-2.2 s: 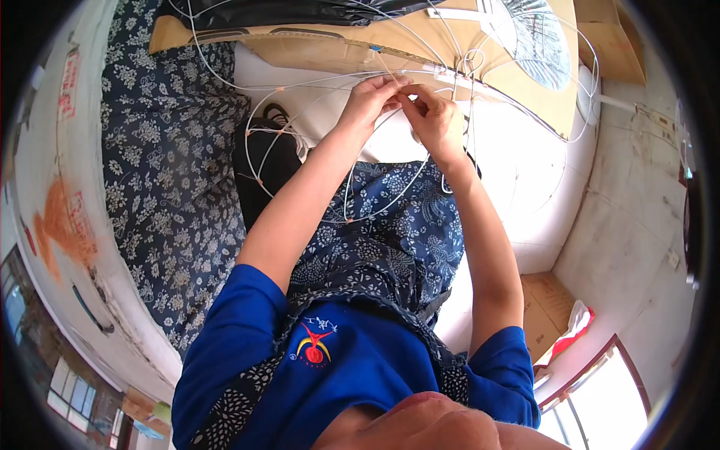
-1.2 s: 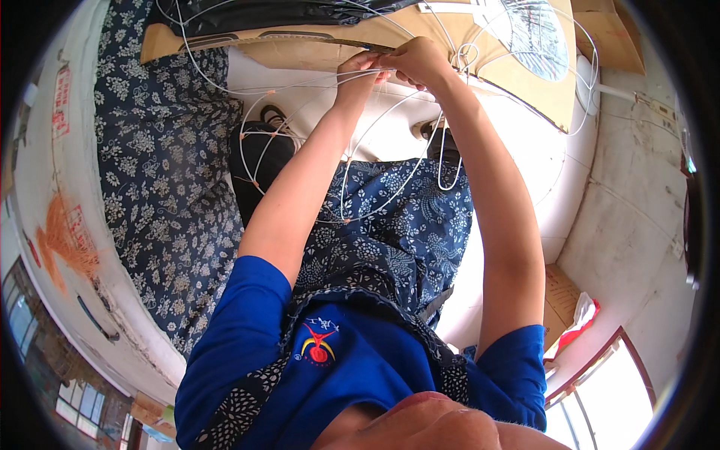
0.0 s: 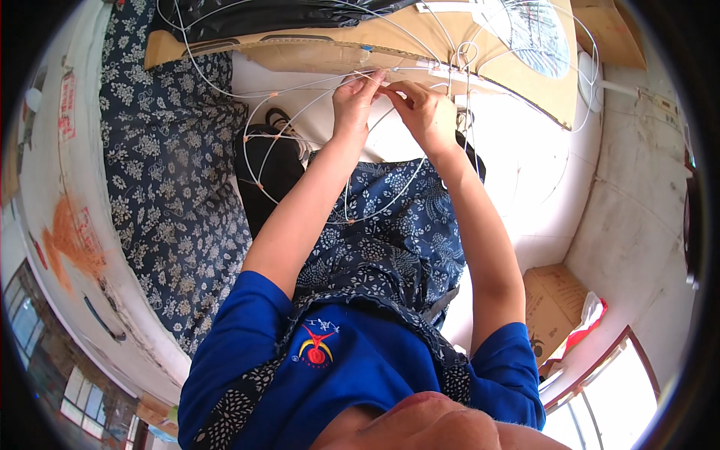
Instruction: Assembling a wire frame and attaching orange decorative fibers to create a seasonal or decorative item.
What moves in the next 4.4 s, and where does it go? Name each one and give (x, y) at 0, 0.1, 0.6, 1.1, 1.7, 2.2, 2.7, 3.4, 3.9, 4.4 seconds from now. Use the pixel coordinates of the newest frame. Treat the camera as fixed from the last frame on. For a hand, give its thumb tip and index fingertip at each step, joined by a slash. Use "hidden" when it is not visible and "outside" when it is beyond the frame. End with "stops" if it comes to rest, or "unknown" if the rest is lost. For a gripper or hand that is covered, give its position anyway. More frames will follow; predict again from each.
left hand: (380, 74)/(380, 71) (381, 72)/(380, 72) (387, 78)/(392, 79) (387, 77)/(391, 76) (380, 62)/(381, 63) (385, 78)/(392, 78) (389, 77)/(396, 75) (384, 61)/(384, 63) (370, 150)/(364, 120) outside
right hand: (390, 95)/(392, 92) (390, 95)/(392, 92) (392, 97)/(391, 92) (401, 87)/(406, 83) (382, 63)/(394, 73) (394, 84)/(397, 82) (392, 96)/(397, 89) (380, 63)/(392, 75) (394, 56)/(393, 62) (395, 54)/(396, 58)

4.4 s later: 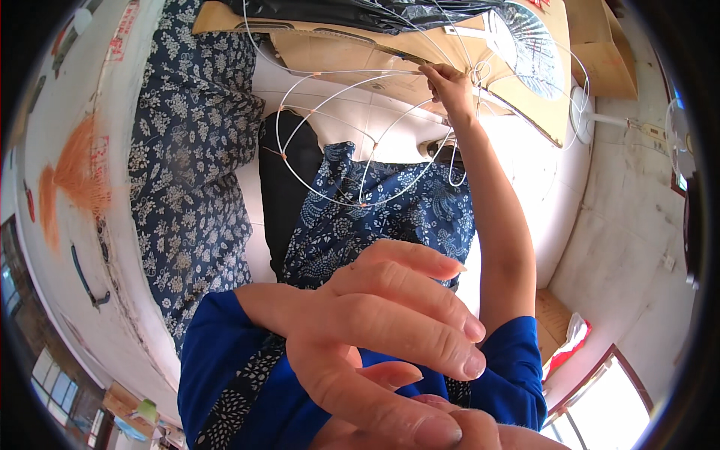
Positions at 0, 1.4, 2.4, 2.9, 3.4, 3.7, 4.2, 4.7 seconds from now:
left hand: (434, 364)/(446, 418) (411, 57)/(407, 53) (390, 43)/(389, 43) (403, 78)/(407, 71) (406, 86)/(415, 63) (408, 76)/(406, 67) (400, 79)/(406, 64) (408, 76)/(407, 72)
right hand: (422, 67)/(421, 71) (441, 198)/(439, 199) stops

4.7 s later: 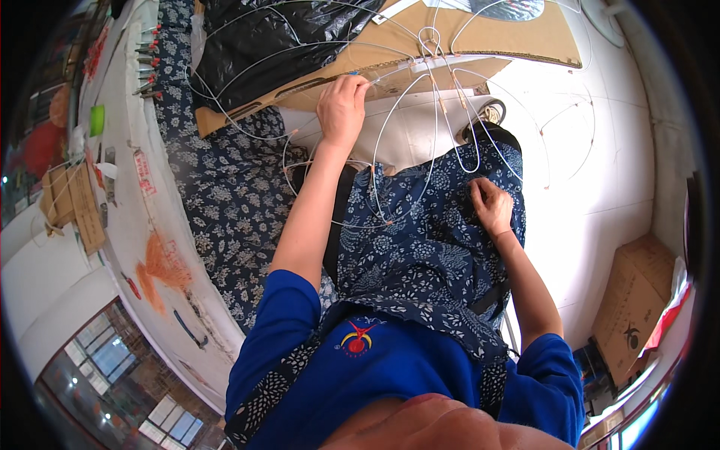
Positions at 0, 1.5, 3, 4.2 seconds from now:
thin orange fiber strand: hidden hidden (151, 291) (136, 363)
left hand: (368, 88)/(364, 85) (218, 339)/(212, 333) (144, 300)/(143, 298) (122, 387)/(127, 387)
right hand: (475, 186)/(476, 185) (209, 237)/(213, 224) (178, 281)/(159, 270) (181, 281)/(162, 270)

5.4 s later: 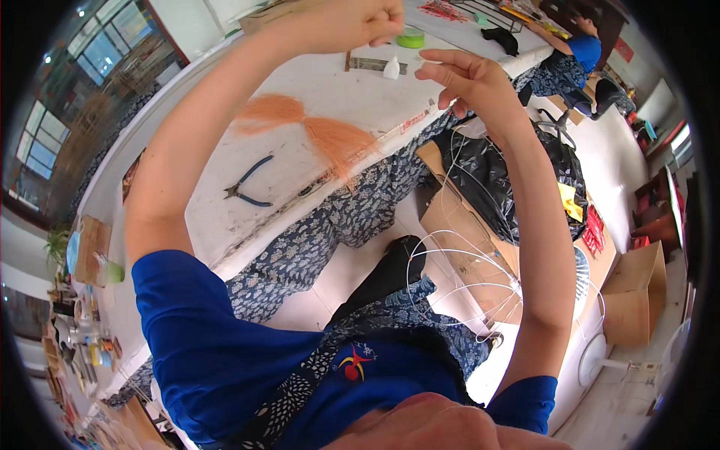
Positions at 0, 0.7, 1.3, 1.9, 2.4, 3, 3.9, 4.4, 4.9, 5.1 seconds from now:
thin orange fiber strand: (416, 49) (450, 116) (435, 297) (432, 314) (436, 305) (434, 303) (489, 283) (484, 278) (453, 277) (430, 266)
left hand: (400, 27)/(388, 31) (434, 129)/(447, 107) (426, 290)/(430, 295) (430, 308)/(431, 313) (433, 301)/(433, 305) (431, 308)/(431, 307) (426, 265)/(424, 273) (418, 251)/(418, 259) (404, 269)/(405, 275) (381, 266)/(381, 274)
right hand: (431, 63)/(419, 62) (471, 140)/(463, 137) (444, 301)/(437, 301) (432, 323)/(425, 323) (444, 308)/(439, 305) (441, 304)/(436, 301) (581, 279)/(575, 270) unknown

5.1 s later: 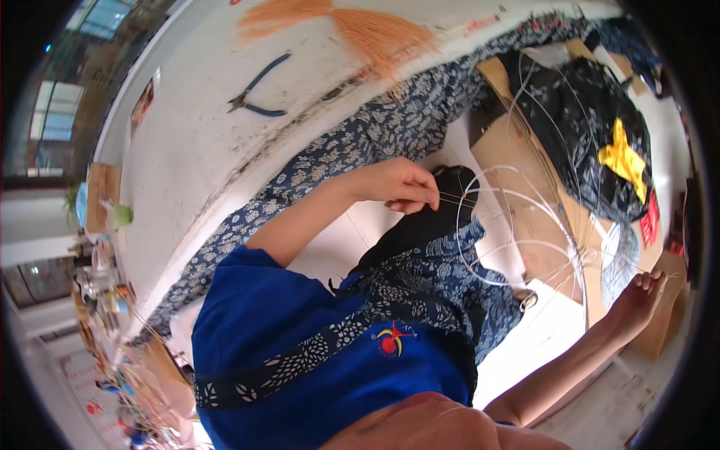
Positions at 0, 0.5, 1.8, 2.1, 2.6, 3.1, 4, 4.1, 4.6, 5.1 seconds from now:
thin orange fiber strand: (495, 210) (301, 36) hidden hidden hidden (273, 146) (515, 110) (484, 114) (441, 196) (450, 234)
left hand: (431, 202)/(430, 212) (185, 67)/(197, 65) (175, 105)/(170, 97) (175, 104)/(173, 95) (171, 106)/(176, 94) (219, 125)/(226, 107) (246, 83)/(247, 71) (252, 53)/(248, 41) (253, 29)/(249, 29) (444, 225)/(453, 219)
right hand: (660, 285)/(659, 271) outside (482, 345)/(478, 312) (466, 310)/(469, 279) (380, 174)/(399, 169) (295, 140)/(291, 153) (544, 123)/(524, 103) (513, 139)/(493, 119) (451, 205)/(434, 197) (456, 248)/(447, 243)

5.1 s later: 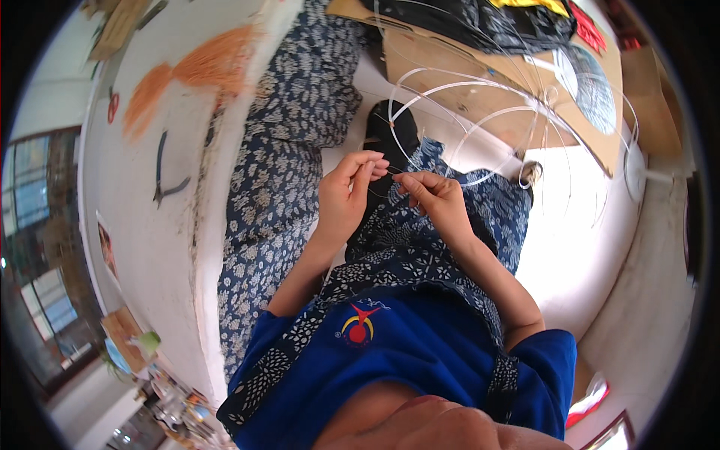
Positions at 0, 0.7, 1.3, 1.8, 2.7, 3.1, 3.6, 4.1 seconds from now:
thin orange fiber strand: (391, 172) (427, 185) (432, 195) (431, 195) (430, 183) (426, 187) (430, 183) (432, 181)
left hand: (377, 168)/(382, 157) (433, 207)/(432, 196) (428, 225)/(427, 215) (423, 226)/(422, 220) (423, 190)/(423, 191) (420, 190)/(420, 188) (422, 186)/(420, 184) (426, 183)/(425, 183)
right hand: (406, 181)/(397, 181) (438, 184)/(428, 180) (446, 177)/(430, 175) (443, 177)/(427, 175) (446, 185)/(454, 157) (434, 194)/(433, 187) (446, 187)/(430, 178) (433, 193)/(427, 174)

